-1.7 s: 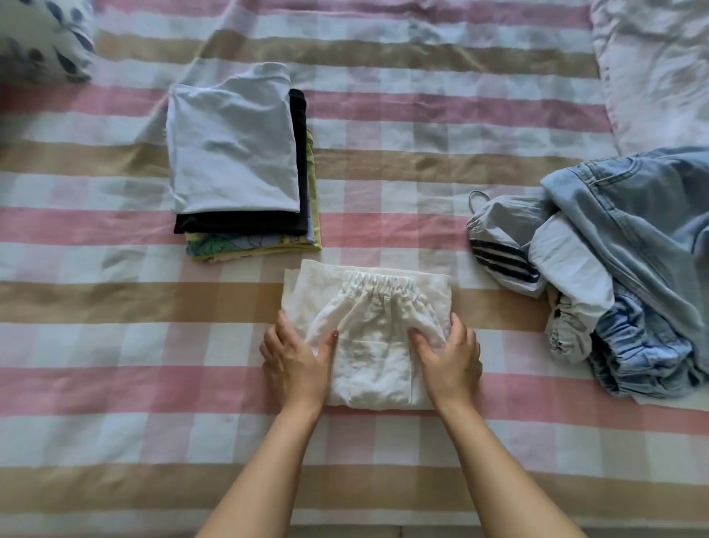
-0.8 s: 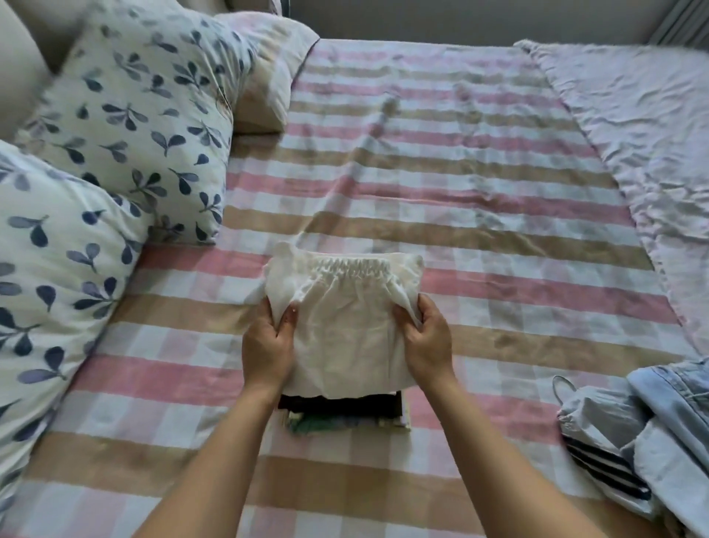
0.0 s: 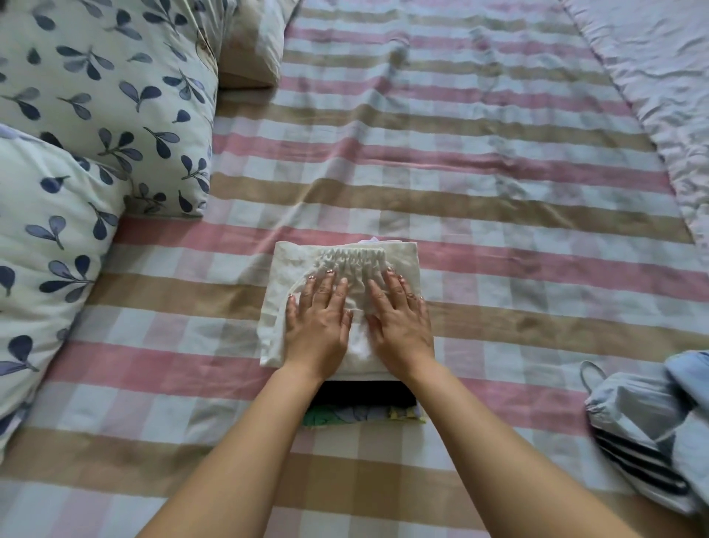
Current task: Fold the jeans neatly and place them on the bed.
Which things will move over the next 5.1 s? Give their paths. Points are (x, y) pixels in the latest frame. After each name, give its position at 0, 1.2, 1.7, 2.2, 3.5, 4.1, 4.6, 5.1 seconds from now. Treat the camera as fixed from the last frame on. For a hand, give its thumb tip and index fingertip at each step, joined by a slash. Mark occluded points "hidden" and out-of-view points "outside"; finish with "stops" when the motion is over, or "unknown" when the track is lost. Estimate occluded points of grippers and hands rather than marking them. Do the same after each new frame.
light blue jeans with patches: (693, 375) outside (707, 418) (667, 489) (614, 510) (603, 506) (610, 517) outside
left hand: (350, 305)/(343, 270) outside outside outside (545, 467)/(530, 475) outside unknown
right hand: (367, 309)/(370, 273) outside outside outside (631, 405)/(631, 383) outside unknown

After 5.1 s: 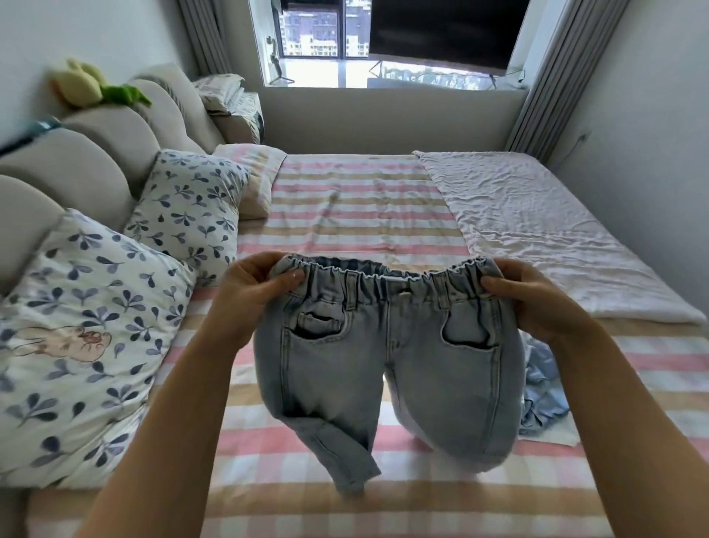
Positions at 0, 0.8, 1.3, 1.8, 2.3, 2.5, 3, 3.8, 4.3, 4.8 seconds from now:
light blue jeans with patches: (385, 361) (383, 375) (382, 385) (407, 364) (415, 319) (421, 260) (404, 227) (394, 353) (391, 376) (392, 382)
left hand: (302, 275)/(310, 264) (360, 278)/(349, 274) (374, 270)/(398, 266) (366, 281)/(367, 259) (393, 217)/(386, 219) (398, 152)/(390, 151) (390, 194)/(384, 193) (378, 428)/(384, 418) (388, 465)/(366, 459) (390, 503)/(381, 492)
right hand: (476, 283)/(459, 274) (371, 273)/(385, 273) (372, 284)/(402, 245) (426, 275)/(434, 234) (436, 223)/(434, 218) (442, 155)/(440, 145) (426, 200)/(423, 194) (421, 442)/(418, 416) (423, 472)/(427, 468) (422, 502)/(435, 495)

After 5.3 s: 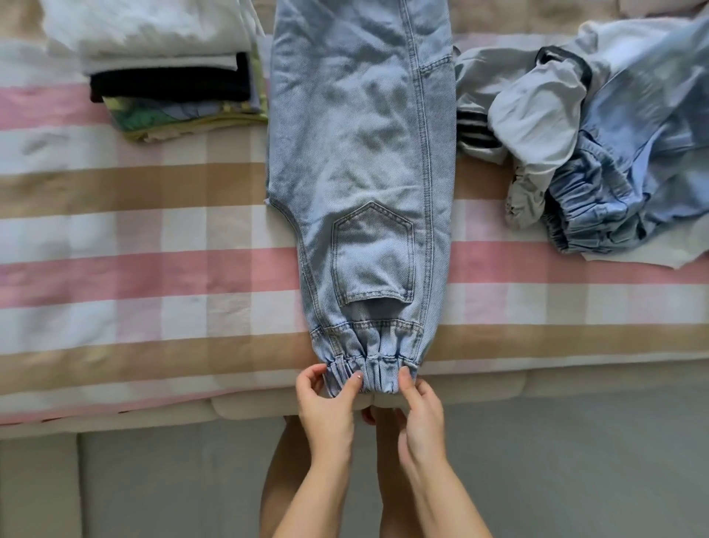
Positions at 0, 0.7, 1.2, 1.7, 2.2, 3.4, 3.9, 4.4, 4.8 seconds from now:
light blue jeans with patches: (363, 172) (365, 184) (363, 194) (363, 159) (360, 130) (364, 129) (361, 168) (361, 189) (362, 181)
left hand: (355, 375)/(328, 366) (316, 363)/(300, 336) (281, 234)/(281, 233) (341, 169)/(359, 153) (309, 46)/(314, 18) outside (330, 254)/(342, 244) (310, 354)/(342, 326) (329, 341)/(335, 323)
right hand: (394, 369)/(388, 374) (426, 355)/(440, 346) (439, 237)/(442, 246) (380, 148)/(367, 135) (401, 27)/(397, 2) outside (398, 263)/(385, 251) (424, 365)/(399, 323) (415, 348)/(407, 320)

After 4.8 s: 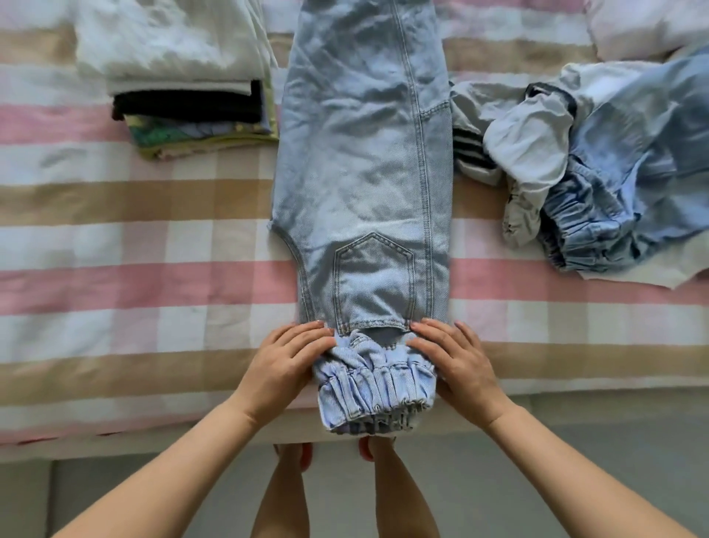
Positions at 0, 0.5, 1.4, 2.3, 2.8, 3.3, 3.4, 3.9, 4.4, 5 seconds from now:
light blue jeans with patches: (366, 194) (366, 140) (365, 137) (365, 252) (370, 256) (367, 247) (368, 241) (375, 287) (365, 308) (366, 309)
left hand: (330, 351)/(336, 333) (310, 167)/(319, 177) (307, 216)/(278, 205) (292, 323)/(265, 302) (325, 126)/(310, 104) (330, 102)/(324, 96) (329, 93)/(323, 85) (289, 313)/(299, 298) (296, 343)/(313, 339) (313, 296)/(302, 293)
right hand: (417, 362)/(409, 333) (426, 168)/(431, 188) (432, 204)/(444, 207) (439, 323)/(452, 309) (416, 119)/(429, 95) (412, 98)/(418, 98) (426, 88)/(427, 84) (457, 320)/(451, 306) (441, 361)/(418, 342) (419, 311)/(421, 310)

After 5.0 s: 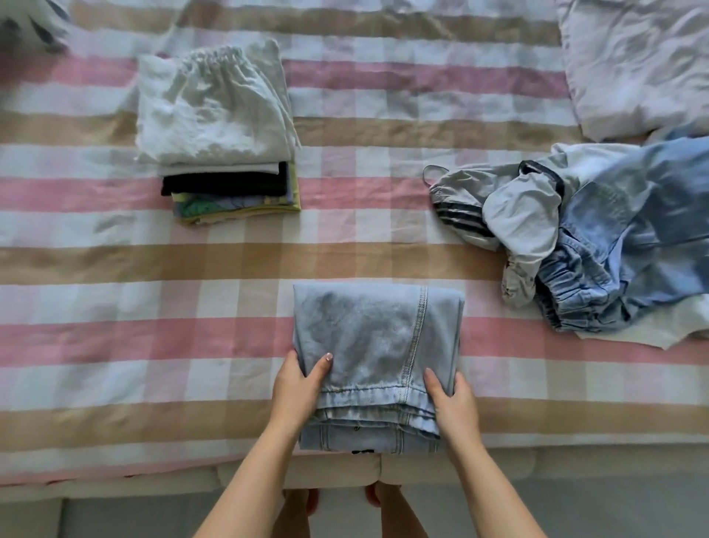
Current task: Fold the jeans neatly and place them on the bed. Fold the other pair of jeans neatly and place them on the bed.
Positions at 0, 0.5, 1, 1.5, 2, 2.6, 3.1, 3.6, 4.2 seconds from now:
light blue jeans with patches: (377, 366) (368, 251) (387, 113) (387, 112) (388, 106) stops
blue ripped short jeans: (631, 233) (631, 233) (631, 233) (631, 233) (631, 233) (620, 239) (648, 229) (622, 237) (648, 230)
left hand: (328, 352)/(318, 349) (313, 251)/(299, 239) (332, 102)/(324, 96) (340, 115)/(320, 99) (521, 211)/(535, 205) (552, 292)/(573, 258) (591, 248)/(625, 229) (531, 289)/(547, 270) (589, 257)/(598, 247)
right hand: (425, 368)/(427, 367) (427, 254)/(426, 249) (440, 97)/(441, 100) (451, 108)/(460, 106) (591, 239)/(593, 223) (557, 302)/(601, 277) (584, 301)/(692, 265) (575, 345)/(618, 313) (610, 262)/(614, 246)

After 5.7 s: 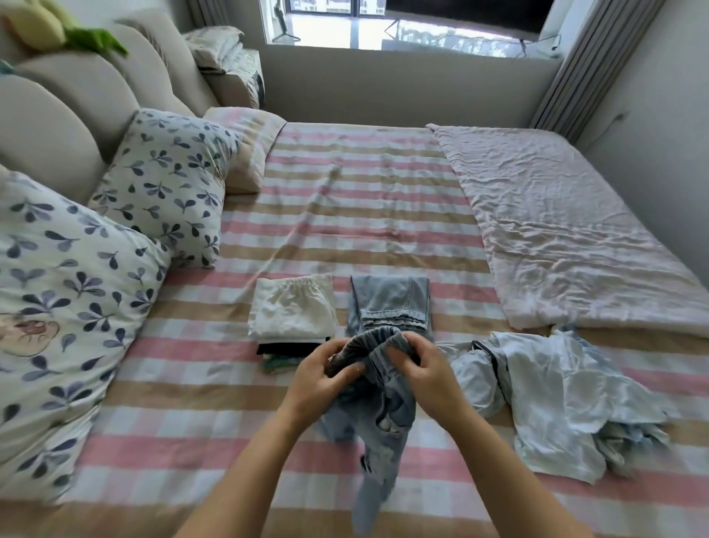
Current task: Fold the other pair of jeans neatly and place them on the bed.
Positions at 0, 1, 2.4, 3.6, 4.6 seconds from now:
blue ripped short jeans: (377, 410) (352, 388) (382, 409) (398, 354) (375, 426)
left hand: (368, 367)/(364, 345) (305, 306)/(306, 319) (364, 358)/(371, 318) (377, 345)/(376, 337) (363, 510)/(337, 492)
right hand: (385, 347)/(388, 360) (412, 314)/(421, 324) (419, 363)/(403, 330) (417, 342)/(409, 322) (407, 524)/(416, 507)

